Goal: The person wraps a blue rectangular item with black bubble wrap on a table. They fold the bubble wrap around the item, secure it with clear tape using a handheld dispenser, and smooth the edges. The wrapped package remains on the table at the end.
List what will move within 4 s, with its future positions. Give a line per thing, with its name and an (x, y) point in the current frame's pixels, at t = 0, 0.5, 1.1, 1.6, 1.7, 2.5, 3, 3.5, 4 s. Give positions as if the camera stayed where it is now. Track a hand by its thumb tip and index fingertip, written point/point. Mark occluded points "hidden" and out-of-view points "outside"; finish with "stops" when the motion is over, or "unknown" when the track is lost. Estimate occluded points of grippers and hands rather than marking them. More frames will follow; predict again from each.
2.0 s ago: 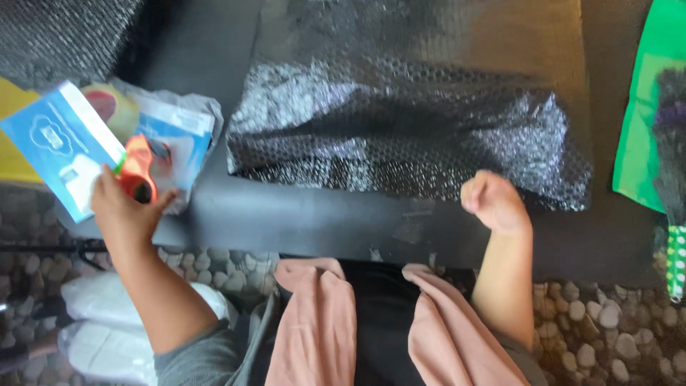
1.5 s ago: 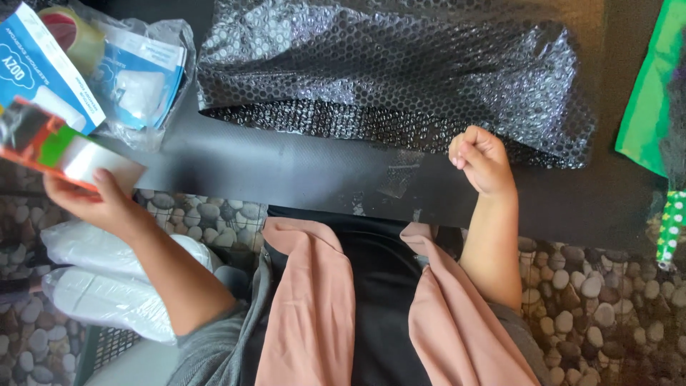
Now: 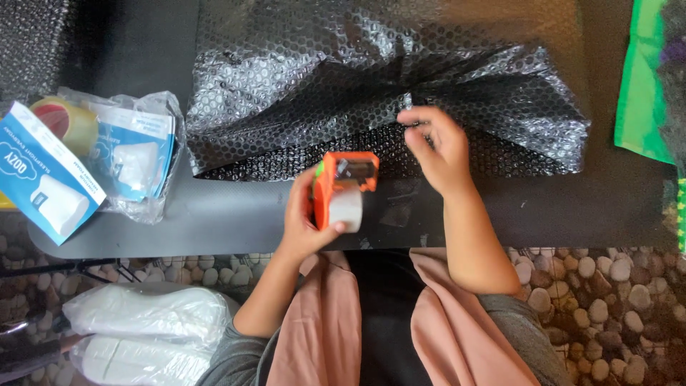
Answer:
orange and green tape dispenser: (343, 191) (368, 240) (351, 228) (365, 242) (366, 241) (378, 250) (380, 255) (383, 267) (412, 257)
strip of clear tape: hidden hidden hidden hidden hidden (434, 230) (438, 226) (424, 242) (669, 251)
left hand: (346, 227)/(320, 169) (373, 285)/(351, 225) (357, 267)/(347, 260) (359, 274)/(342, 276) (363, 287)/(343, 276) (371, 289)/(351, 281) (363, 287)/(349, 284) (364, 295)/(351, 289) (389, 279)/(374, 275)
right hand: (404, 134)/(398, 119) (380, 225)/(381, 196) (384, 209)/(389, 219) (393, 227)/(407, 226) (398, 231)/(412, 232) (447, 226)/(462, 228) (434, 226)/(452, 228) (421, 252)/(434, 257) (663, 254)/(644, 260)

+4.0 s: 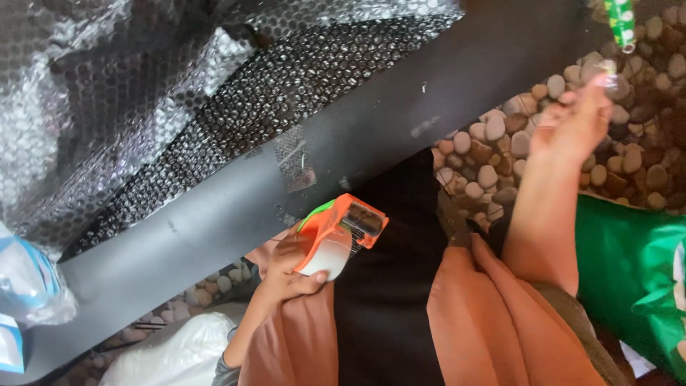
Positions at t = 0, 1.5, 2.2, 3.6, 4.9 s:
orange and green tape dispenser: (338, 236) (309, 224) (297, 219) (317, 235) (329, 207)
strip of clear tape: (607, 75) hidden (583, 39) stops
strip of clear tape: hidden hidden hidden (362, 188) (612, 17)
left hand: (324, 272)/(314, 268) (316, 276)/(311, 261) (322, 262)/(304, 261) (319, 281)/(302, 275) (319, 245)/(299, 244)

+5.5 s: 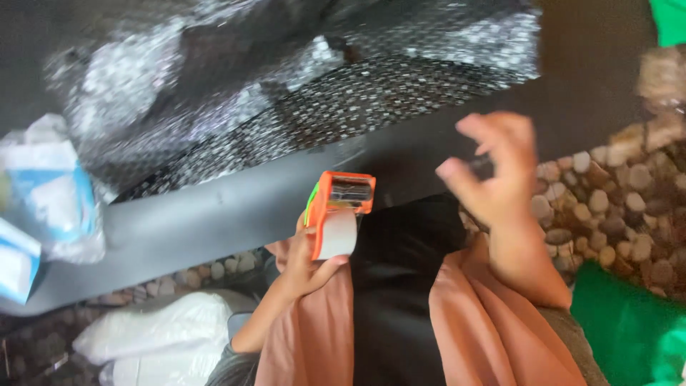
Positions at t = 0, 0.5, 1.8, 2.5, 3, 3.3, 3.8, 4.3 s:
orange and green tape dispenser: (339, 212) (327, 211) (341, 225) (352, 225) (340, 206) (345, 210) (314, 188) (316, 192)
strip of clear tape: hidden hidden (395, 182) (410, 193) (597, 134) (583, 125) stops
left hand: (343, 258)/(338, 229) (341, 254)/(318, 249) (332, 264)/(316, 259) (334, 257)/(321, 255) (327, 241)/(308, 240) (331, 244)/(313, 244) (317, 233)/(308, 220) (333, 236)/(312, 236)
right hand: (455, 158)/(469, 128) (345, 196)/(349, 199) (400, 173)/(417, 169) (409, 173)/(432, 182) (615, 133)/(590, 148) (591, 120)/(573, 134) (590, 138)/(596, 141) (329, 168)/(328, 148)

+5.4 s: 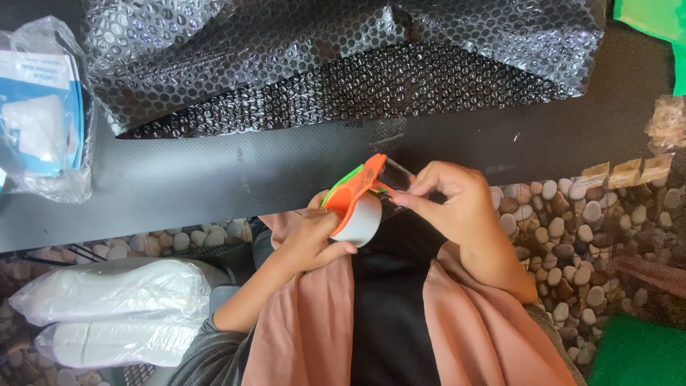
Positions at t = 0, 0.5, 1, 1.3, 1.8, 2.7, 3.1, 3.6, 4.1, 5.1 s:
orange and green tape dispenser: (359, 202) (376, 209) (373, 209) (371, 212) (373, 208) (382, 201) (346, 176) (348, 178) (358, 187) (368, 196)
strip of clear tape: hidden (441, 172) (420, 173) (412, 183) (479, 179) (669, 153) (679, 151) outside stops
left hand: (357, 250)/(334, 238) (363, 252)/(340, 241) (358, 252)/(343, 242) (359, 252)/(345, 240) (358, 253)/(344, 237) (367, 244)/(350, 230) (353, 227)/(349, 218) (357, 228)/(342, 220) (358, 235)/(341, 224) (361, 239)/(339, 227)
right hand: (396, 196)/(416, 198) (443, 172)/(470, 169) (411, 158)/(440, 160) (402, 166)/(427, 171) (480, 178)/(492, 178) (680, 159)/(650, 176) (585, 137)/(615, 118) (378, 155)/(382, 158) (388, 182)/(404, 181) (400, 146)/(417, 149)

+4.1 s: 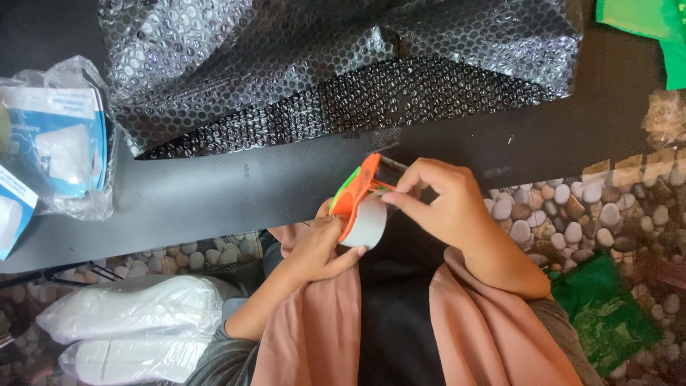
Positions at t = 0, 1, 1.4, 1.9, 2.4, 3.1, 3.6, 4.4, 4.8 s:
orange and green tape dispenser: (362, 204) (373, 211) (381, 214) (390, 216) (396, 217) (361, 178) (357, 183) (371, 200) (371, 197)
strip of clear tape: hidden (406, 181) (417, 187) (483, 206) (558, 166) (570, 164) stops
left hand: (364, 250)/(348, 239) (367, 254)/(345, 242) (369, 252)/(349, 242) (370, 254)/(363, 238) (376, 251)/(351, 244) (366, 223)/(349, 183) (368, 230)/(347, 223) (375, 249)/(341, 236) (373, 234)/(342, 231)
right hand: (387, 198)/(402, 197) (400, 163)/(417, 165) (415, 174)/(433, 182) (492, 201)/(497, 213) (563, 162)/(554, 179) (462, 176)/(492, 148) (384, 162)/(389, 168) (415, 203)/(437, 209) (468, 189)/(496, 192)

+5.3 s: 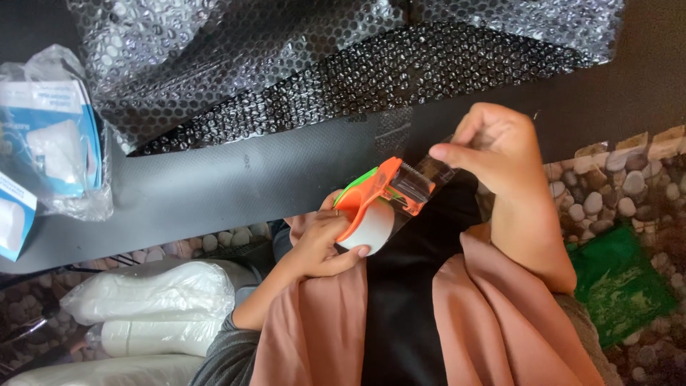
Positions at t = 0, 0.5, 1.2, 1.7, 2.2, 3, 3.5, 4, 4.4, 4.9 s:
orange and green tape dispenser: (377, 206) (378, 210) (381, 185) (286, 163) (8, 174) outside stops
black bubble-wrapped package: (338, 54) (338, 54) (338, 54) (338, 54) (338, 54) outside outside outside outside outside
strip of clear tape: (434, 172) (417, 180) outside outside hidden hidden hidden hidden hidden hidden
left hand: (365, 248)/(349, 243) (364, 249)/(353, 246) (363, 223)/(345, 217) (274, 205)/(251, 196) (62, 175)/(60, 196) (157, 47)/outside (239, 127)/(229, 59) (147, 17)/(119, 29) (395, 251)/(430, 193) outside
right hand: (434, 150)/(460, 146) (401, 165)/(421, 163) outside outside (683, 56)/(652, 89) outside (363, 119)/outside (433, 117)/(394, 98) (589, 55)/(667, 23) (497, 73)/(530, 14)

